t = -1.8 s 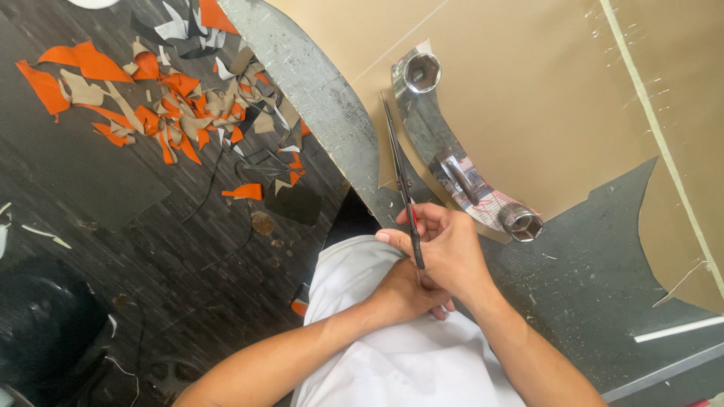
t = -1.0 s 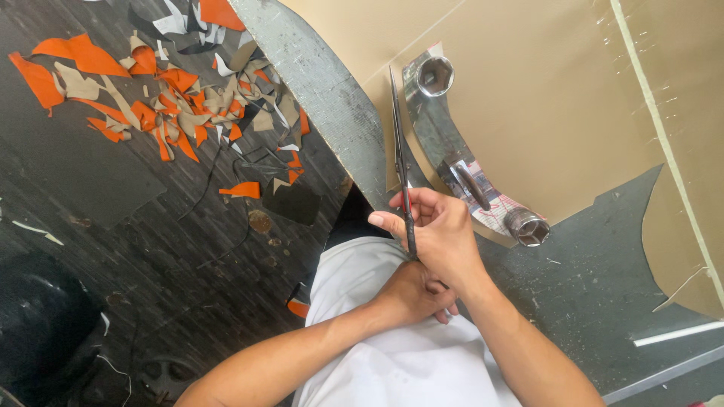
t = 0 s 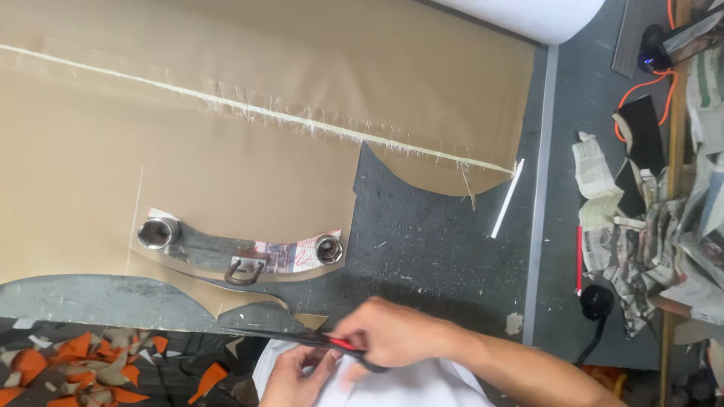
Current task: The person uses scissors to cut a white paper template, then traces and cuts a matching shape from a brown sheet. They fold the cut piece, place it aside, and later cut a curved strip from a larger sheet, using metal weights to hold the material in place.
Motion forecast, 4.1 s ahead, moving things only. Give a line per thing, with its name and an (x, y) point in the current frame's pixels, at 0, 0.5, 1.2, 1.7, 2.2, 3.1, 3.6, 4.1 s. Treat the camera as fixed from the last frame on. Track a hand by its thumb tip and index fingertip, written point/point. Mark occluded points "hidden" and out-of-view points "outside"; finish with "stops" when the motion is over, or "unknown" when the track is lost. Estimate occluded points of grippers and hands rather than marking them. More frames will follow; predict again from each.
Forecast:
black scissors with red grip: (311, 339) (441, 271) (420, 204) (419, 201) (418, 199) (414, 201) (404, 205) (395, 210)
chrome socket weight: (328, 249) (328, 249) (330, 268) (333, 266) (335, 266) stops
left hand: (330, 352)/(333, 338) (336, 295)/(310, 262) (343, 277)/(315, 252) (345, 281)/(318, 247) (346, 281)/(318, 247) (346, 280)/(313, 251) stops
right hand: (347, 384)/(340, 353) (453, 311)/(453, 290) (457, 227)/(438, 210) (454, 223)/(433, 207) (454, 219)/(434, 202) (449, 223)/(436, 204) (438, 229)/(426, 209) (427, 234)/(417, 216)

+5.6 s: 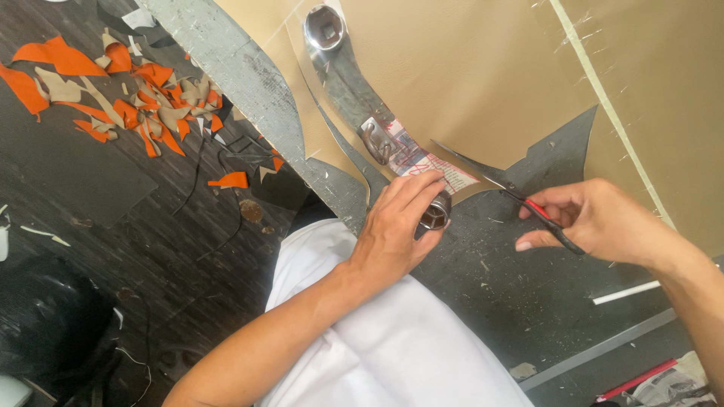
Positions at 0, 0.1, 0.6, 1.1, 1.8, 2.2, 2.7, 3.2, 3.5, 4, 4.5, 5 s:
black scissors with red grip: (515, 194) (509, 195) (498, 201) (488, 195) (476, 190) (473, 187) (467, 180) (460, 168) (455, 160) (446, 157) (441, 153) (423, 144)
chrome socket weight: (434, 211) (432, 212) (430, 216) (454, 212) stops
rusty metal weight with loop handle: (376, 140) (376, 140) (376, 140) (376, 140) (359, 150) (359, 149) (375, 141) stops
curved paper template: (366, 111) (366, 111) (366, 111) (366, 111) (366, 111) (366, 111) (368, 109) (370, 106) (375, 105) (380, 104) (386, 98) (393, 98)
left hand: (438, 228)/(441, 183) (436, 230)/(439, 185) (427, 239)/(438, 192) (421, 223)/(393, 169) (358, 177)/(344, 152) (367, 177)/(340, 136) (393, 150)/(357, 94) (394, 149)/(362, 96) (395, 148)/(364, 93) (398, 150)/(369, 89) (394, 148)/(371, 84) (391, 151)/(377, 80)
right hand: (516, 245)/(527, 223) (512, 247)/(523, 226) (493, 248)/(505, 230) (477, 238)/(492, 222) (466, 235)/(481, 219) (465, 233)/(477, 216) (459, 229)/(467, 207) (452, 220)/(463, 201) (449, 216)/(463, 199) (438, 210)/(453, 197) (426, 208)/(439, 194) (400, 197)/(418, 193)

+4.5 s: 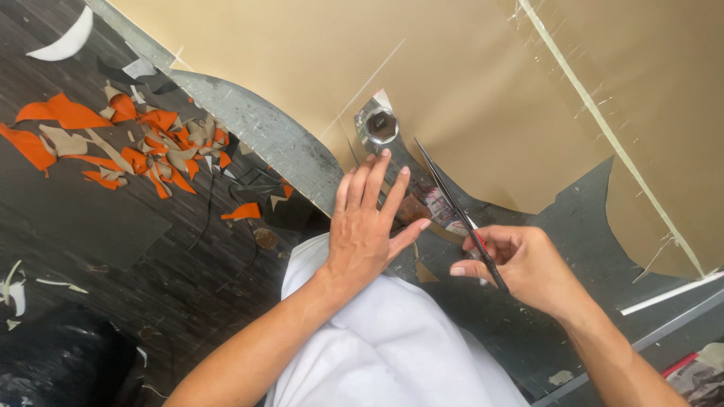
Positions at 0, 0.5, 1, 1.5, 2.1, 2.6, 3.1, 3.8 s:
black scissors with red grip: (464, 217) (448, 211) (439, 205) (434, 198) (429, 186) (424, 181) (420, 185) (393, 265)
curved paper template: (420, 188) (424, 184) (422, 180) (413, 165) (408, 167) (405, 172) (407, 175) (469, 194)
left hand: (424, 221)/(403, 169) (421, 222)/(407, 164) (417, 222)/(406, 165) (392, 174)/(364, 110) (382, 154)/(392, 85) (380, 161)/(389, 93) (374, 170)/(385, 102) (351, 124)/(363, 100)
right hand: (455, 270)/(464, 253) (432, 264)/(446, 255) (418, 255)/(438, 247) (413, 248)/(430, 241) (406, 237)/(424, 228) (401, 230)/(417, 220) (389, 222)/(409, 217) (350, 320)/(368, 302)

